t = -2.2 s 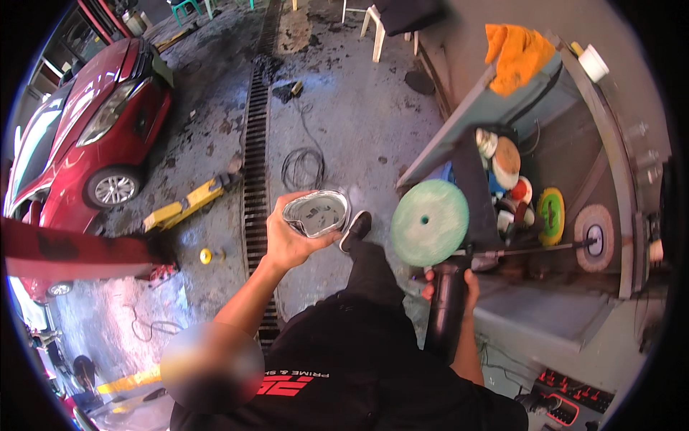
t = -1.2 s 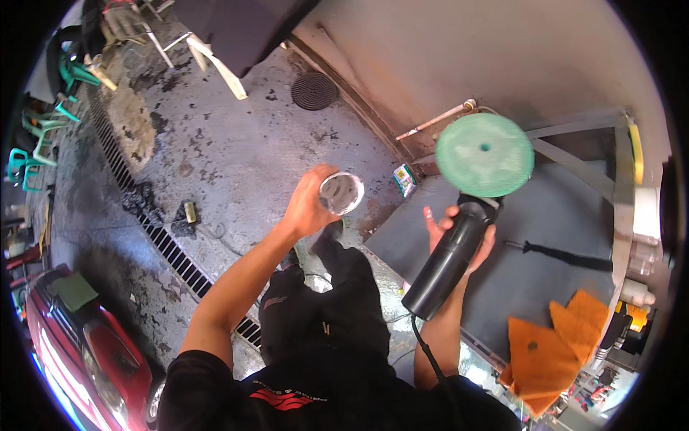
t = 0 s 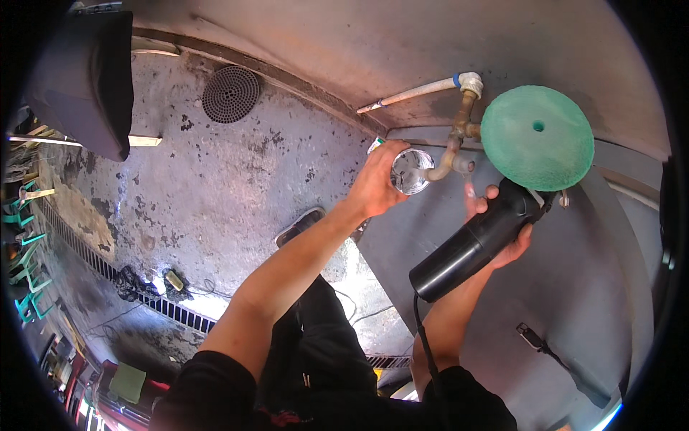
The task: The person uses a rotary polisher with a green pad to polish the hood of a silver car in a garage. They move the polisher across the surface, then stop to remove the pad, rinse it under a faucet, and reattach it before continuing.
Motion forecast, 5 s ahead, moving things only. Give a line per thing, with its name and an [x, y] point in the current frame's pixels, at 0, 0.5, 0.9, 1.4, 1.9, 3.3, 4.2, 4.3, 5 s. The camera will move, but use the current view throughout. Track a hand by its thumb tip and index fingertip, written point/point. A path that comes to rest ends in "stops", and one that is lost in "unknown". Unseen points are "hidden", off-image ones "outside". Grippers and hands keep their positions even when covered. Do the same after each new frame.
rotary polisher with green pad: [508, 203] [480, 209] [469, 214] [366, 341] [341, 370] [326, 294] stops
small cut plastic cup: [411, 171] [384, 164] [312, 173] [304, 159] [320, 190] [316, 186] [317, 202] stops
metal faucet lever: [464, 165] [440, 176] [440, 176] [440, 176] hidden hidden hidden hidden hidden
left hand: [407, 192]/[406, 144] [383, 186]/[376, 140] [320, 189]/[309, 146] [287, 176]/[297, 138] [295, 191]/[308, 156] [304, 189]/[306, 181] [319, 192]/[315, 186] [312, 197]/[309, 190] [296, 204]/[299, 190]
right hand: [533, 232]/[507, 185] [509, 240]/[478, 182] [497, 254]/[460, 190] [383, 373]/[373, 331] [350, 397]/[336, 364] [329, 311]/[322, 295] stops

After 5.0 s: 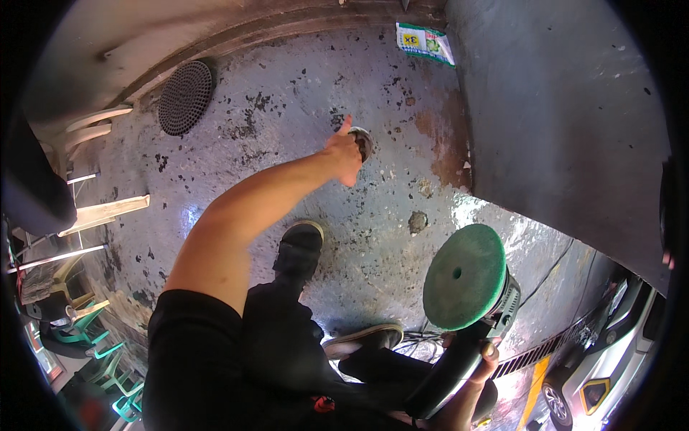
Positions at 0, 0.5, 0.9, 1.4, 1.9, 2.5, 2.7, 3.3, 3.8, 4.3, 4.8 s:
rotary polisher with green pad: [472, 315] [477, 324] [477, 326] [478, 315] [472, 315] [461, 333] [456, 346] [447, 362] [442, 366] [444, 364] [449, 362]
left hand: [347, 183]/[343, 162] [349, 175]/[340, 159] [348, 165]/[348, 152] [337, 167]/[337, 159] [339, 169]/[332, 161] [330, 173]/[329, 160] [333, 176]/[327, 161] [324, 168]/[324, 159] stops
right hand: [490, 348]/[466, 318] [491, 354]/[472, 324] [489, 358]/[472, 326] [489, 348]/[473, 318] [482, 345]/[466, 319] [469, 363]/[453, 337] [459, 379]/[446, 349] [450, 399]/[439, 366] [445, 398]/[436, 367] [446, 395]/[437, 366] [453, 394]/[443, 365]

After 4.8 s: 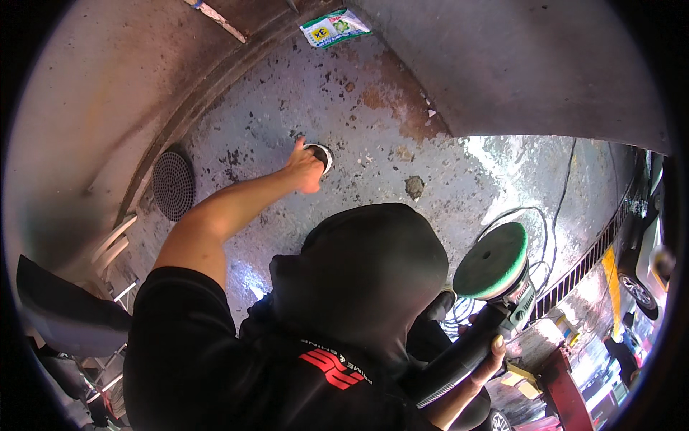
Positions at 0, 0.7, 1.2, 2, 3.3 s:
right hand: [503, 337]/[489, 310] [497, 335]/[484, 309] [498, 333]/[485, 305] [496, 328]/[485, 303] [495, 323]/[484, 300]

